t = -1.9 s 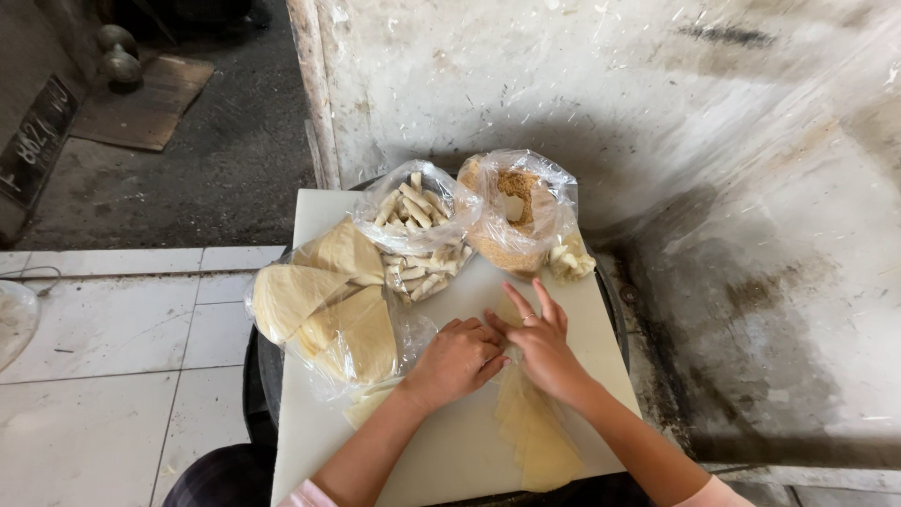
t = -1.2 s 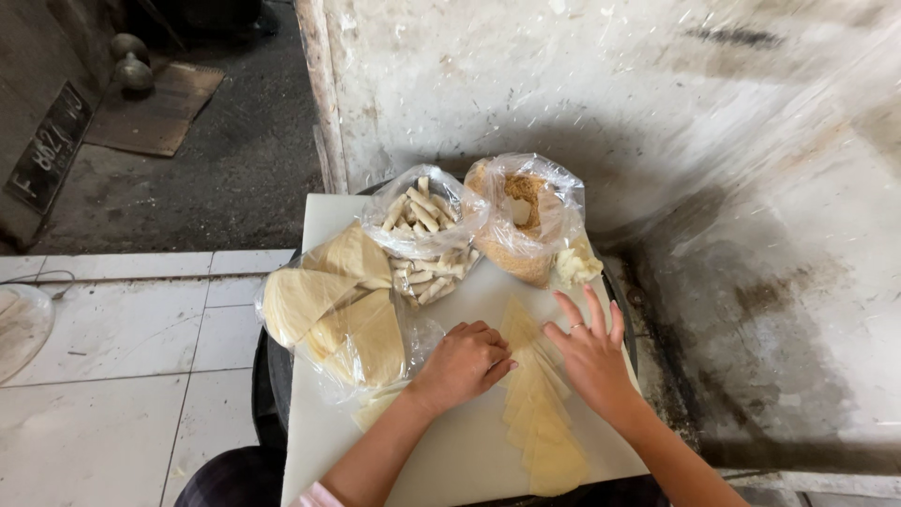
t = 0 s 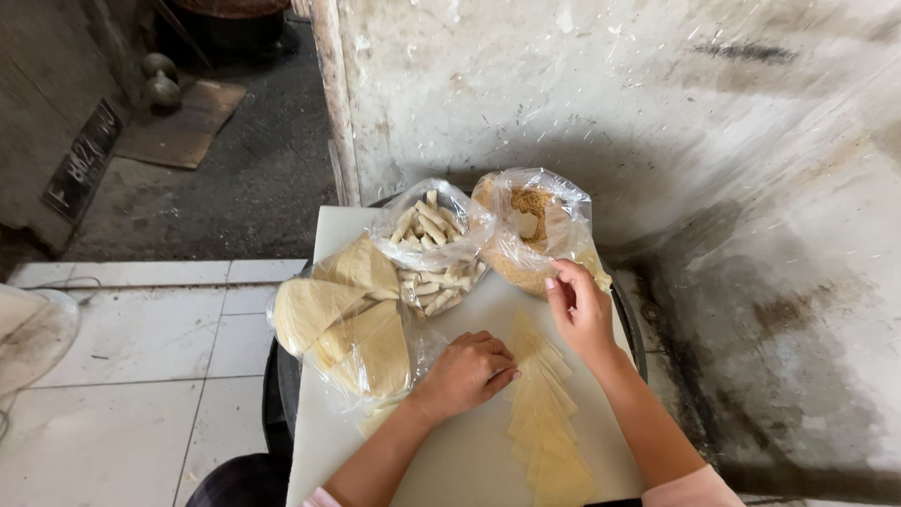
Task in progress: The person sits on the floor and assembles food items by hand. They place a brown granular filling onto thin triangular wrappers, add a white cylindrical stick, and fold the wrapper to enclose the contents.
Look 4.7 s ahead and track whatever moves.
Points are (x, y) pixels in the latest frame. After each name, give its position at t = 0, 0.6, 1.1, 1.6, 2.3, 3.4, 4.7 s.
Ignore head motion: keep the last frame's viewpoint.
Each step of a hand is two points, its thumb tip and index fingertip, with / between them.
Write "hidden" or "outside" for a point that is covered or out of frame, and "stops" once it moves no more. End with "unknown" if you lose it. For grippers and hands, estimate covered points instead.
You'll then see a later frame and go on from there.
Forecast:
small pale wrapper scrap scoop: (527, 225) (527, 225) (527, 225) (527, 225) (527, 225) (550, 229) (541, 212)
right hand: (551, 284)/(556, 265) (551, 293)/(564, 269) (557, 292)/(571, 269) (554, 291)/(568, 267) (560, 292)/(577, 269) (562, 236)/(577, 203) (550, 208)/(553, 199)

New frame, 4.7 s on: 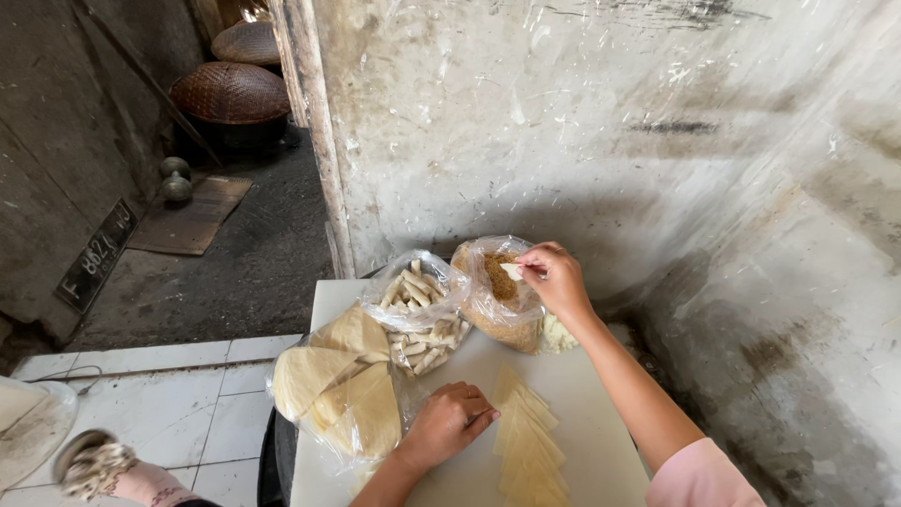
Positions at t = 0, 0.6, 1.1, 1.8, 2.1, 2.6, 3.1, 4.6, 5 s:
small pale wrapper scrap scoop: (512, 270) (517, 267) (509, 271) (528, 289) (557, 404) outside outside outside outside
left hand: (495, 415)/(485, 417) (498, 416)/(487, 418) (501, 418)/(490, 419) (498, 414)/(492, 416) (501, 423)/(499, 421) (524, 492)/(521, 488) outside outside outside
right hand: (519, 266)/(520, 258) (523, 258)/(521, 249) (510, 266)/(505, 263) (542, 286)/(539, 283) (569, 391)/(564, 388) (566, 504)/(559, 502) outside outside outside

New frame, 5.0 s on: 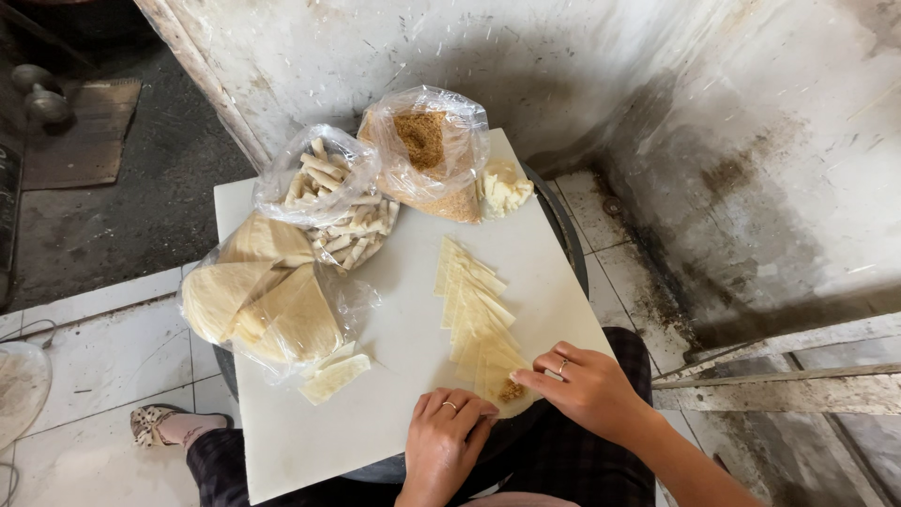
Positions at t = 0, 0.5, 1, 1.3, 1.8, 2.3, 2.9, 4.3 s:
small pale wrapper scrap scoop: (517, 383) (512, 384) (502, 392) (504, 398) (552, 344) (549, 337) stops
thin triangular wrapper: (501, 386) (501, 386) (501, 386) (501, 386) (501, 386) (519, 385) (512, 377) (508, 361)
left hand: (490, 417)/(490, 412) (489, 419)/(490, 412) (488, 418)/(489, 414) (488, 420)/(489, 414) (490, 416)/(491, 413) (493, 419)/(496, 407) (500, 415)/(499, 402) (499, 384)/(490, 387)
right hand: (541, 385)/(517, 371) (537, 393)/(515, 377) (525, 399)/(502, 385) (522, 399)/(506, 390) (559, 353)/(564, 341) (537, 400)/(545, 386) (522, 421)/(526, 384) (520, 381)/(525, 344)

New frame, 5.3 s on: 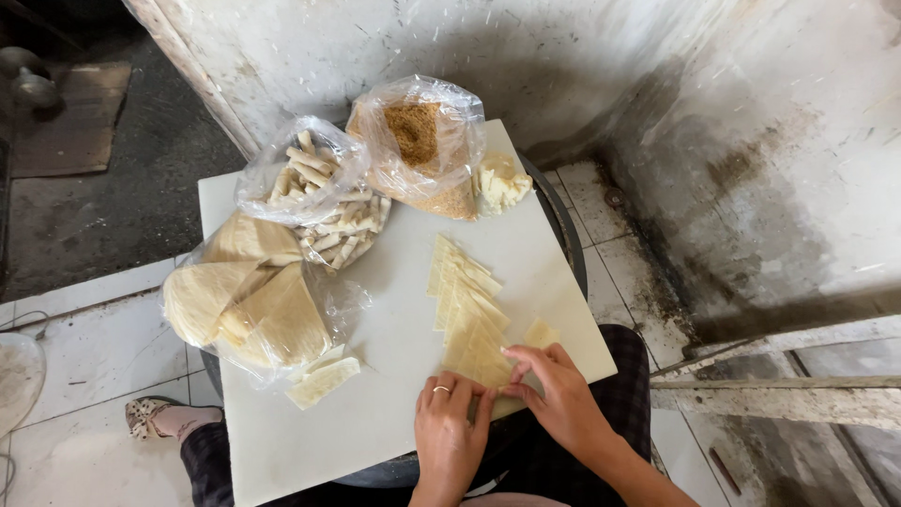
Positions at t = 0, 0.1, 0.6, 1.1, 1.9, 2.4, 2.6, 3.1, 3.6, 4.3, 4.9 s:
thin triangular wrapper: (491, 376) (489, 376) (480, 357) (504, 352) (492, 343) (445, 390) (429, 373) (271, 181) hidden hidden hidden
left hand: (489, 391)/(478, 395) (486, 390)/(472, 389) (479, 396)/(456, 369) (481, 397)/(460, 371) (486, 398)/(463, 371) (452, 392)/(440, 386) (442, 415)/(426, 379) (462, 382)/(447, 373) (480, 396)/(463, 376) (465, 380)/(449, 374) (460, 387)/(447, 386)
right hand: (510, 390)/(505, 352) (512, 390)/(497, 353) (511, 372)/(474, 325) (509, 350)/(510, 306) (510, 348)/(525, 302) (463, 392)/(465, 339) (450, 371)/(445, 318) (325, 218)/(318, 155) (554, 384)/(511, 374) (506, 426)/(493, 398) (508, 414)/(491, 382)

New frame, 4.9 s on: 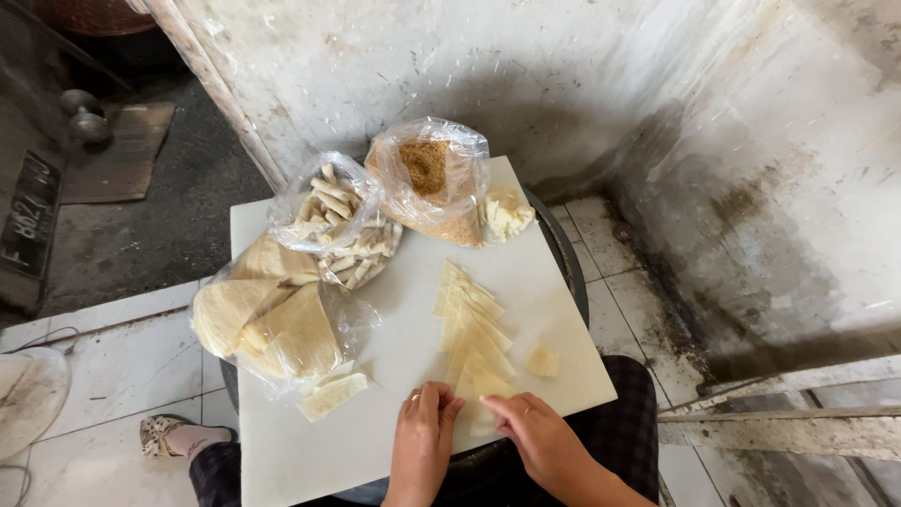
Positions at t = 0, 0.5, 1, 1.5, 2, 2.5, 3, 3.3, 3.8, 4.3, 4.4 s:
small pale wrapper scrap scoop: (543, 362) (543, 362) (543, 362) (543, 362) (547, 354) (556, 436) (566, 413) (543, 468) (544, 375) (440, 157) (429, 152)
thin triangular wrapper: (476, 410) (435, 421) (410, 330) (415, 349) stops
thin triangular wrapper: (487, 389) (504, 342) (493, 392) stops
left hand: (460, 399)/(447, 397) (413, 418)/(402, 413) (381, 335)/(374, 332) (397, 352)/(381, 344) (483, 402)/(464, 394) (480, 405)/(463, 390) (480, 408)/(464, 395) (481, 409)/(465, 396) (477, 405)/(465, 398) (499, 409)/(481, 402) (500, 403)/(481, 402)
right hand: (504, 427)/(488, 395) (516, 336)/(521, 294) (503, 424)/(498, 401) (539, 383)/(538, 374) (544, 361)/(546, 339) (546, 419)/(522, 383) (557, 405)/(520, 396) (544, 450)/(523, 395) (553, 375)/(540, 364) (444, 144)/(443, 142) (431, 137)/(431, 134)

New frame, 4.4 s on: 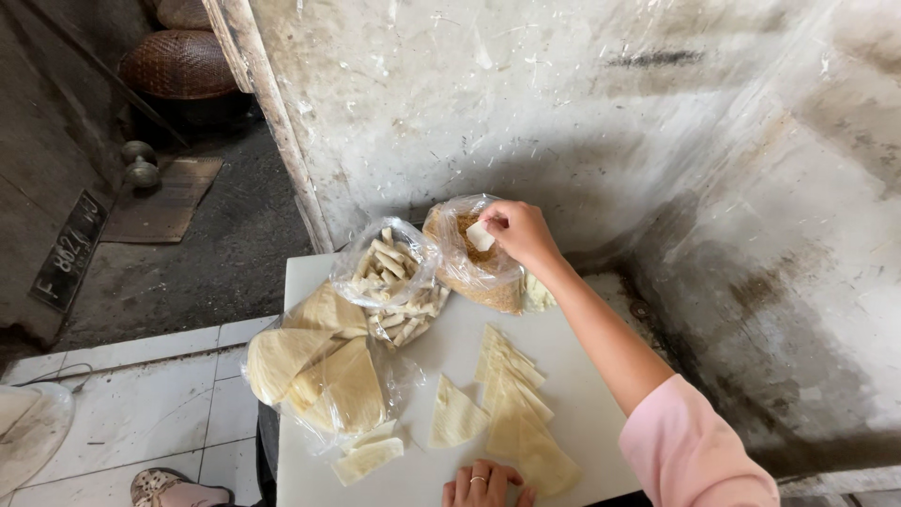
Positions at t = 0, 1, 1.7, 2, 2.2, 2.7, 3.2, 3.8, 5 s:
small pale wrapper scrap scoop: (480, 235) (492, 230) (474, 238) (486, 240) (503, 271) (546, 464) (548, 475) (575, 425) (575, 425)
thin triangular wrapper: (545, 462) (545, 462) (545, 462) (545, 462) (545, 462) (545, 462) (545, 462) (547, 462) (529, 443)
left hand: (529, 484)/(510, 481) (520, 480)/(508, 473) (514, 482)/(504, 471) (517, 479)/(507, 467) (520, 481)/(508, 466) (513, 480)/(500, 466) (514, 479)/(500, 465) (528, 501)/(514, 472) (519, 470)/(513, 466)
right hand: (483, 223)/(482, 221) (502, 225)/(500, 221) (478, 230)/(475, 226) (495, 237)/(493, 233) (517, 267)/(512, 263) (555, 447)/(548, 442) (559, 470)/(552, 456) (570, 467)/(581, 453) (532, 469)/(529, 437)

